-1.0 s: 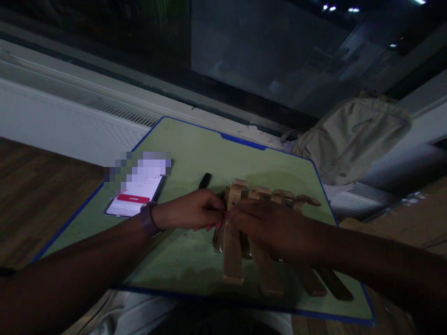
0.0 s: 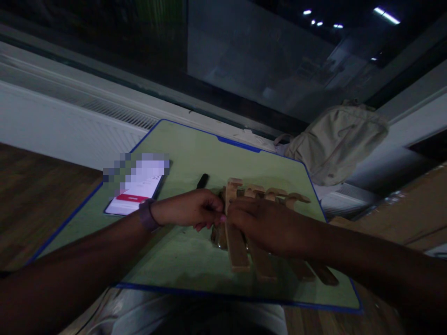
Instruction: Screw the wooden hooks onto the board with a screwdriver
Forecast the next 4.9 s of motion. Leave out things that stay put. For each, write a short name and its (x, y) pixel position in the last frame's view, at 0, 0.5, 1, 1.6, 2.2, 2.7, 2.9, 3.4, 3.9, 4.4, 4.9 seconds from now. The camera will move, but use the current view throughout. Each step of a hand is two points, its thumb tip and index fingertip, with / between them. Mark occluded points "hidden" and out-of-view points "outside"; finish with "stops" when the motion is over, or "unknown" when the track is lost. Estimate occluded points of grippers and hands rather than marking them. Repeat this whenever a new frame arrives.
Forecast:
left hand: (227, 222)/(213, 227) (226, 202)/(224, 190) (230, 194)/(226, 192) (229, 195)/(222, 194) (231, 201)/(232, 192) (230, 207)/(234, 192) (224, 224)/(236, 194) stops
right hand: (232, 221)/(226, 231) (230, 222)/(221, 224) (230, 221)/(230, 231) (234, 223)/(233, 227) (238, 221)/(233, 227) (240, 219)/(231, 225) (248, 221)/(235, 222) (261, 224)/(249, 234) (243, 223)/(236, 234) (229, 237)/(227, 236) (230, 237)/(224, 233)

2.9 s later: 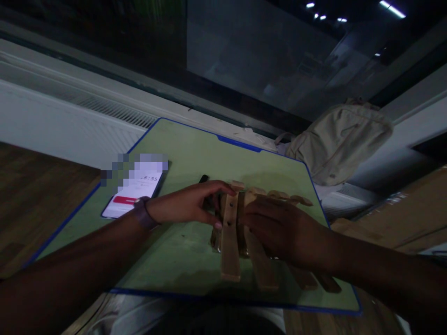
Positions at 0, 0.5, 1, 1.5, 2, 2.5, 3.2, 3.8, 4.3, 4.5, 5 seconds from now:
black-handled screwdriver: (203, 180) (203, 180) (203, 180) (203, 180) (203, 180) (203, 180) (203, 180) (203, 182) (202, 183) (204, 183) (202, 165)
left hand: (224, 227)/(236, 196) (225, 228)/(239, 196) (226, 229)/(239, 197) (226, 227)/(240, 197) (226, 227)/(239, 197) (227, 231)/(240, 197) (226, 230)/(240, 197) (225, 197)/(218, 194) (203, 187)/(196, 183) (199, 187)/(196, 186) (206, 171)/(204, 167)
right hand: (249, 226)/(236, 227) (262, 230)/(250, 239) (244, 227)/(236, 238) (229, 242)/(227, 240) (230, 240)/(224, 236) (236, 227)/(225, 233) (232, 231)/(227, 234) (253, 224)/(243, 225) (352, 241)/(344, 237) (326, 251)/(322, 247) (327, 250)/(322, 244)

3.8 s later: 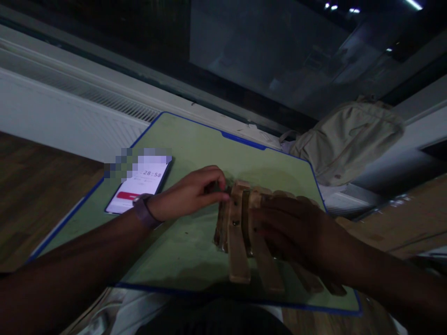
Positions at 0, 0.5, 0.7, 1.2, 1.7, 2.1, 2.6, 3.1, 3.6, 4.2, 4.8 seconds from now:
black-handled screwdriver: (206, 179) (206, 180) (207, 180) (206, 162) (214, 129) (237, 161) (236, 213) (245, 222) (248, 222) (257, 213) (262, 232)
left hand: (230, 196)/(222, 192) (207, 185)/(199, 180) (203, 184)/(199, 183) (209, 168)/(208, 164) (223, 138)/(216, 113) (269, 136)/(235, 87) (244, 203)/(242, 170) (242, 222)/(252, 190) (245, 222)/(261, 186) (251, 211)/(252, 210) (250, 333)/(243, 323)
right hand: (259, 225)/(249, 225) (357, 245)/(348, 239) (328, 252)/(324, 247) (330, 251)/(324, 244) (300, 193)/(295, 193) (282, 181)/(281, 177) (291, 192)/(289, 194) (293, 195)/(288, 195) (313, 188)/(309, 188) (263, 218)/(249, 216) (254, 232)/(253, 229)

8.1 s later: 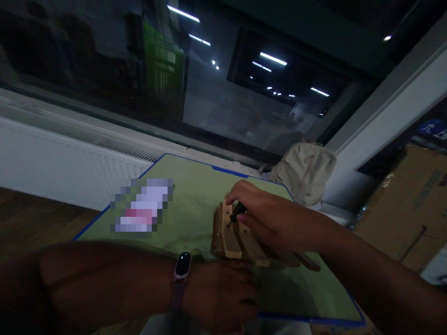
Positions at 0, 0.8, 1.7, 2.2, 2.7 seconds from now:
black-handled screwdriver: (237, 212) (234, 206) (239, 218) (243, 224) (246, 223)
left hand: outside/(247, 313) (251, 328)/(250, 314) unknown
right hand: (237, 213)/(228, 210) (231, 206)/(240, 208) (241, 219)/(236, 225) (244, 231)/(237, 225) (254, 229)/(238, 230)

